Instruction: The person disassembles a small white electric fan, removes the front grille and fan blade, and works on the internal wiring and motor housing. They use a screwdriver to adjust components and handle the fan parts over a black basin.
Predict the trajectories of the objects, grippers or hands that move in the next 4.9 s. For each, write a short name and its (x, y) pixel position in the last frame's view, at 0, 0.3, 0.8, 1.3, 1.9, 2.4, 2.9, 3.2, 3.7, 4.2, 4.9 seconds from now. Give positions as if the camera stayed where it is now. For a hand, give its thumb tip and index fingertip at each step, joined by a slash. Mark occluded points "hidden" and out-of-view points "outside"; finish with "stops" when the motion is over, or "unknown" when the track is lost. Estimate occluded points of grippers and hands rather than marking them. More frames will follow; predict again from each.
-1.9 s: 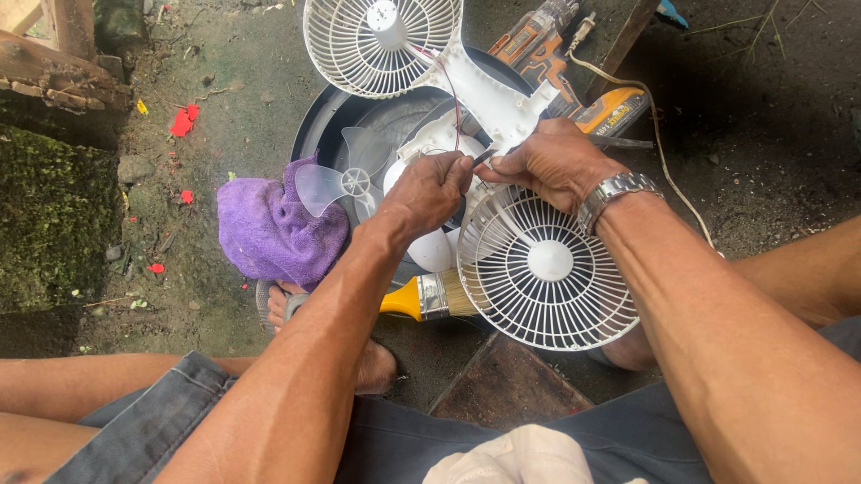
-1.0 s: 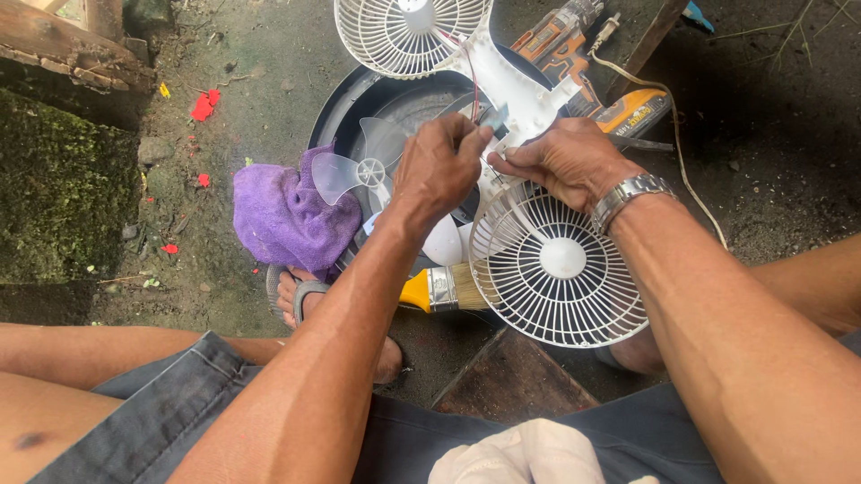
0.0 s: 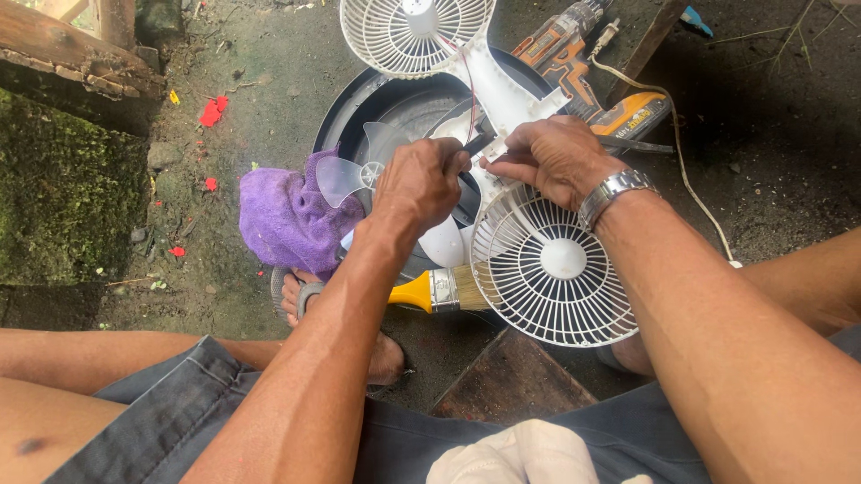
light blue utility knife: (406, 196) (399, 205) (399, 212) (403, 193) (408, 186) (379, 181) (403, 170) (386, 201) (386, 202) (407, 176) (392, 207)
left hand: (460, 157)/(461, 167) (463, 165)/(460, 172) (456, 178)/(461, 182) (461, 166)/(461, 184) (461, 162)/(457, 186) (470, 169)/(459, 153) (451, 163)/(453, 181) (467, 163)/(455, 168) (470, 172)/(457, 164) (457, 159)/(457, 178) (452, 179)/(460, 182)

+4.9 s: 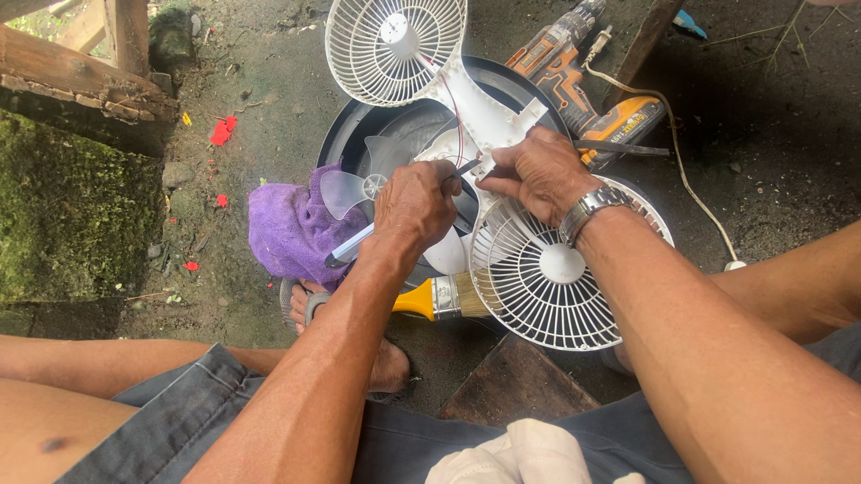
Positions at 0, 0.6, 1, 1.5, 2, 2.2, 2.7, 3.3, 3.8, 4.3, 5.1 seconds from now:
light blue utility knife: (390, 219) (398, 220) (395, 221) (404, 229) (422, 226) (419, 224) (409, 213) (407, 228) (411, 211) (392, 228) (348, 235)
left hand: (447, 191)/(456, 193) (449, 190)/(456, 195) (449, 191)/(458, 196) (460, 199)/(456, 202) (458, 203)/(456, 195) (459, 196)/(455, 197) (451, 190)/(458, 193) (454, 193)/(458, 169) (459, 166)/(453, 174) (457, 178)/(458, 177) (335, 151)/(342, 174)
right hand: (498, 155)/(500, 144) (498, 151)/(503, 140) (501, 151)/(502, 140) (499, 153)/(501, 145) (499, 146)/(505, 140) (501, 142)/(506, 137) (502, 142)/(507, 137) (500, 140)/(502, 134) (498, 141)/(505, 133) (497, 143)/(504, 135) (480, 149)/(483, 144)

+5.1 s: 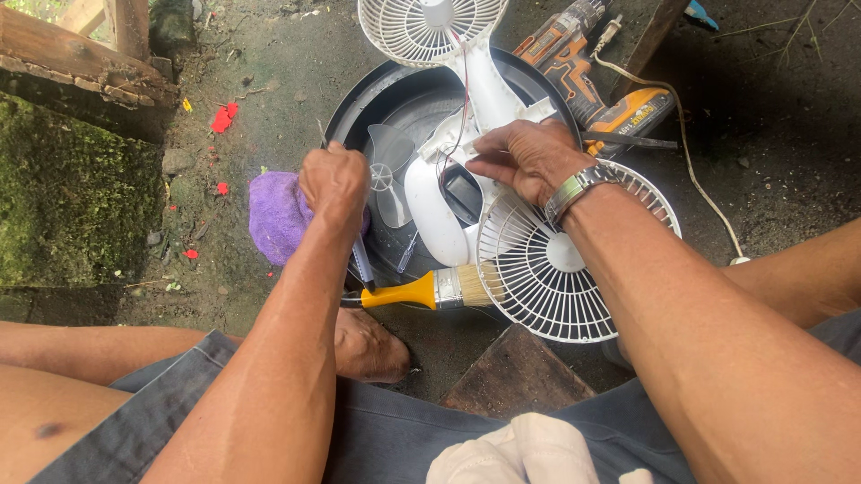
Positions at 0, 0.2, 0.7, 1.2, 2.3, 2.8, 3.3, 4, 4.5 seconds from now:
white twin-head fan housing with grilles: (500, 113) (499, 113) (496, 114) (490, 122) (484, 115) (479, 118) (481, 118) (473, 127) (481, 129)
light blue utility knife: (350, 226) (357, 228) (404, 244) stops
left hand: (336, 142)/(343, 166) (363, 172)/(353, 180) (442, 154)/(443, 155) (449, 156)/(451, 154) (464, 136)/(463, 142) (444, 158)/(432, 150) (450, 156)/(454, 156) (451, 164)/(456, 161) (400, 174)/(403, 175)
right hand: (482, 141)/(486, 135) (479, 143)/(482, 138) (486, 141)/(488, 134) (479, 148)/(482, 142) (480, 118)/(503, 117) (478, 133)/(498, 111) (478, 132)/(500, 116) (466, 153)/(457, 134) (478, 159)/(475, 122)

